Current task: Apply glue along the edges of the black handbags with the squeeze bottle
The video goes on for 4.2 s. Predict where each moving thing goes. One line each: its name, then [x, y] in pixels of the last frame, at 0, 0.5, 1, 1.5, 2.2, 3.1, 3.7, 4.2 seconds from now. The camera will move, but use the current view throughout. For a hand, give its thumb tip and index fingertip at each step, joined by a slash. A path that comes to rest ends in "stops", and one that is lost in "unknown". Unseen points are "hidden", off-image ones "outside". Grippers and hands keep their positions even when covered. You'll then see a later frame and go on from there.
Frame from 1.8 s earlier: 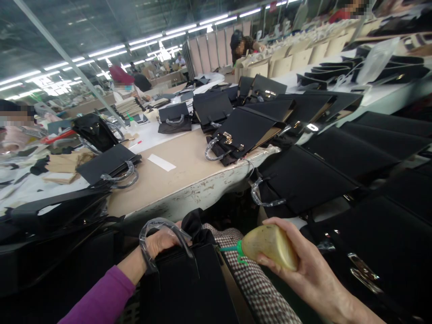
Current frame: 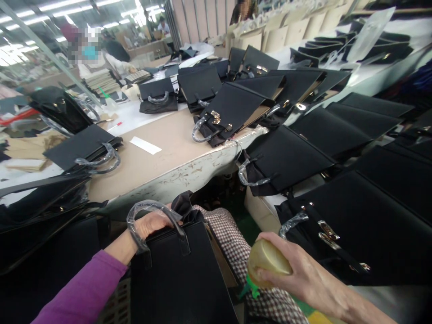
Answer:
yellow squeeze glue bottle with green nozzle: [268, 264] [262, 234] [261, 249] [301, 240] [263, 230] [257, 227] [258, 227] [262, 234]
black handbag with plastic-wrapped handles: [179, 274] [180, 267] [178, 267] [173, 275] [192, 250] [194, 252] [195, 265] [196, 272]
left hand: [182, 223]/[187, 214] [181, 226]/[186, 218] [183, 228]/[190, 219] [168, 227]/[173, 216] [181, 234]/[183, 235] [185, 247]/[187, 250] [186, 263]/[183, 271] [184, 270]/[184, 279]
right hand: [257, 265]/[254, 244] [252, 236]/[262, 214] [254, 253]/[254, 226] [303, 230]/[291, 234] [255, 230]/[262, 215] [248, 229]/[254, 213] [250, 227]/[254, 215] [254, 234]/[258, 221]

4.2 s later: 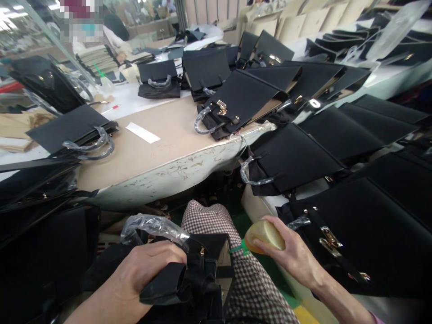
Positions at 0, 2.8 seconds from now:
yellow squeeze glue bottle with green nozzle: [263, 237] [272, 276]
right hand: [255, 237]/[259, 223] [263, 265]/[261, 269]

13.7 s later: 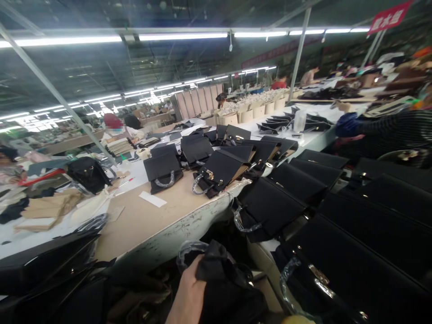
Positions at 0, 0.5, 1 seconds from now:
yellow squeeze glue bottle with green nozzle: hidden [294, 300] [267, 295]
black handbag with plastic-wrapped handles: [223, 288] [215, 299] [210, 293]
left hand: [212, 263]/[216, 257] [210, 270]/[214, 265] [201, 288]/[197, 277]

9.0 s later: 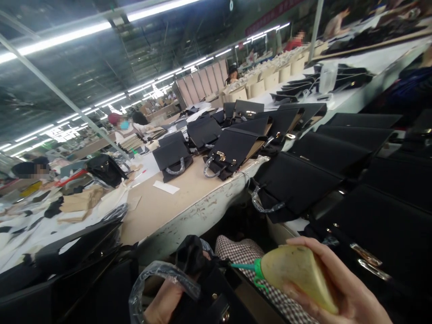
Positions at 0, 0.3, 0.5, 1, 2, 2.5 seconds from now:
yellow squeeze glue bottle with green nozzle: [297, 274] [300, 274] [309, 277] [312, 277] outside outside
black handbag with plastic-wrapped handles: [209, 297] [219, 302] [220, 305] [223, 312] outside outside
left hand: [199, 265]/[206, 255] [207, 265]/[213, 254] [209, 262]/[216, 256] [214, 266]/[217, 278] [212, 265]/[215, 257] [211, 265]/[212, 257]
right hand: [283, 276]/[287, 243] [288, 278]/[287, 244] [292, 280]/[291, 245] [296, 277]/[293, 246] outside/[326, 283] outside/[329, 295]

